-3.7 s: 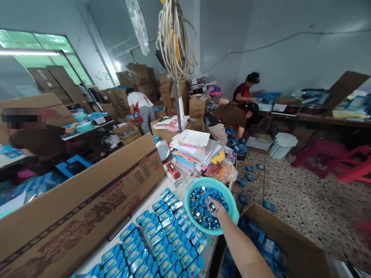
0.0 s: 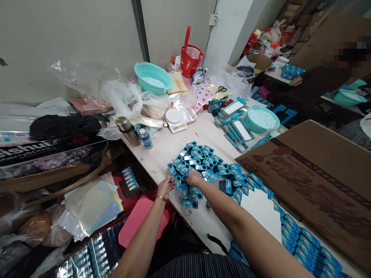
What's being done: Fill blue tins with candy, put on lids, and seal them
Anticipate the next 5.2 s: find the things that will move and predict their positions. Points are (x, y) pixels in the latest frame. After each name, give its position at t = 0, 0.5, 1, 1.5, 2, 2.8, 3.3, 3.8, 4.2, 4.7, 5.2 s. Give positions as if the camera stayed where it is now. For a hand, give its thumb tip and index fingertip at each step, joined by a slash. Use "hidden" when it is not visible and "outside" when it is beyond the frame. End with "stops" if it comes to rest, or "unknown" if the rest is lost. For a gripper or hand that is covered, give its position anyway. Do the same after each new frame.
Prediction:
handful of small round blue lids: (190, 178) (190, 175) (199, 179) (186, 165) (198, 169) (192, 164) (191, 164) (205, 166) (213, 172) (207, 165) (207, 160)
right hand: (186, 180)/(187, 179) (185, 180)/(186, 177) (195, 171)/(195, 175) (182, 164)/(180, 161) (196, 164)/(194, 162) (189, 169)/(189, 164) (188, 167)/(188, 165) (200, 160)/(201, 161) (209, 168)/(209, 167) (203, 169)/(205, 168) (201, 160)/(202, 161)

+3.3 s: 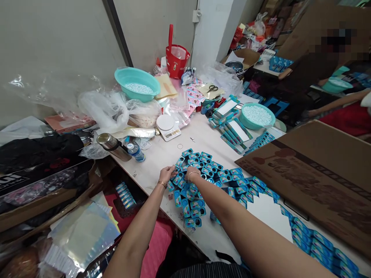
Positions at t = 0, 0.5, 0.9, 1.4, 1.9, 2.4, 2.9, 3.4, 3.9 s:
handful of small round blue lids: (189, 175) (205, 176) (214, 181) (207, 173) (206, 169) (203, 169) (201, 167) hidden hidden
left hand: (178, 164)/(175, 170) (179, 174)/(177, 169) (180, 174)/(173, 165) (180, 175)/(176, 171) (180, 172)/(175, 170) (168, 180)/(166, 177) (168, 181)/(165, 177) unknown
right hand: (186, 179)/(187, 175) (199, 170)/(200, 170) (210, 177)/(210, 176) (203, 178)/(204, 177) (200, 169)/(201, 170) (198, 170)/(197, 167) (195, 172)/(197, 170) (238, 206)/(241, 210) outside

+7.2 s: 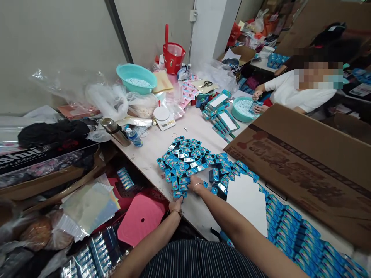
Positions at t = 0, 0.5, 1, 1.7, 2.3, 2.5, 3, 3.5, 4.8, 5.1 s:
handful of small round blue lids: (191, 183) (199, 183) (208, 191) (182, 160) (172, 150) (172, 151) (175, 160) (180, 158) (191, 149) (191, 157)
handful of small round blue lids: (176, 203) (175, 207) (173, 212) (155, 169) (156, 163) (155, 165) (171, 166) (174, 161) (173, 148) (175, 147)
right hand: (189, 186)/(189, 181) (191, 177)/(195, 180) (205, 179)/(206, 184) (177, 159)/(178, 158) (169, 154)/(169, 152) (168, 151)/(170, 151) (172, 160)/(171, 159) (178, 156)/(176, 157) (187, 141)/(189, 146) (189, 151)/(192, 152)

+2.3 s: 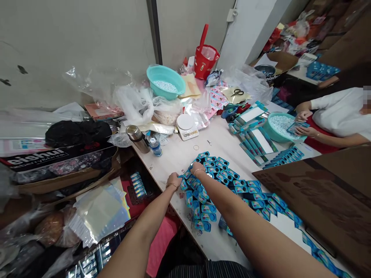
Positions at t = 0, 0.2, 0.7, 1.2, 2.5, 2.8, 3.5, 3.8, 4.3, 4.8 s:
handful of small round blue lids: (194, 168) (195, 171) (202, 186) (206, 182) (220, 174) (220, 185) (220, 172) (220, 173) hidden hidden
handful of small round blue lids: (175, 181) (175, 184) (195, 190) (198, 185) (197, 167) (200, 167) (206, 167) (205, 162) hidden hidden
left hand: (181, 181)/(179, 178) (180, 177)/(177, 175) (195, 177)/(201, 181) (204, 180)/(204, 179) (201, 162)/(202, 162) unknown
right hand: (190, 172)/(190, 170) (190, 170)/(193, 171) (198, 185)/(196, 184) (203, 179)/(201, 180) (216, 163)/(217, 170) (219, 178)/(221, 178) (218, 172)/(218, 171) stops

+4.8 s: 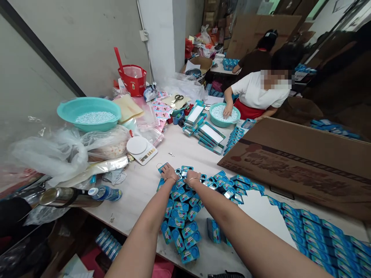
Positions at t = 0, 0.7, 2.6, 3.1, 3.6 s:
handful of small round blue lids: hidden hidden outside outside (309, 257)
handful of small round blue lids: hidden hidden outside outside (206, 263)
left hand: (177, 176)/(170, 165) (205, 216)/(202, 208) outside unknown
right hand: (185, 180)/(186, 178) (273, 267)/(277, 277) outside unknown

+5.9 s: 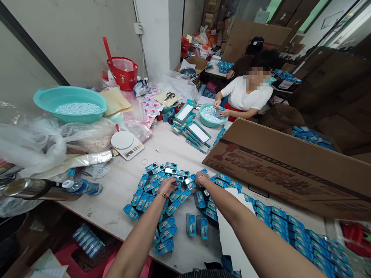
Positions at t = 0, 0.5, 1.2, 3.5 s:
handful of small round blue lids: (199, 180) (202, 181) (189, 170) hidden
left hand: (176, 179)/(176, 179) (181, 176)/(178, 177) (178, 178)/(177, 177) (233, 266)/(223, 260)
right hand: (194, 185)/(194, 181) (197, 180)/(199, 181) (186, 170)/(184, 167) outside

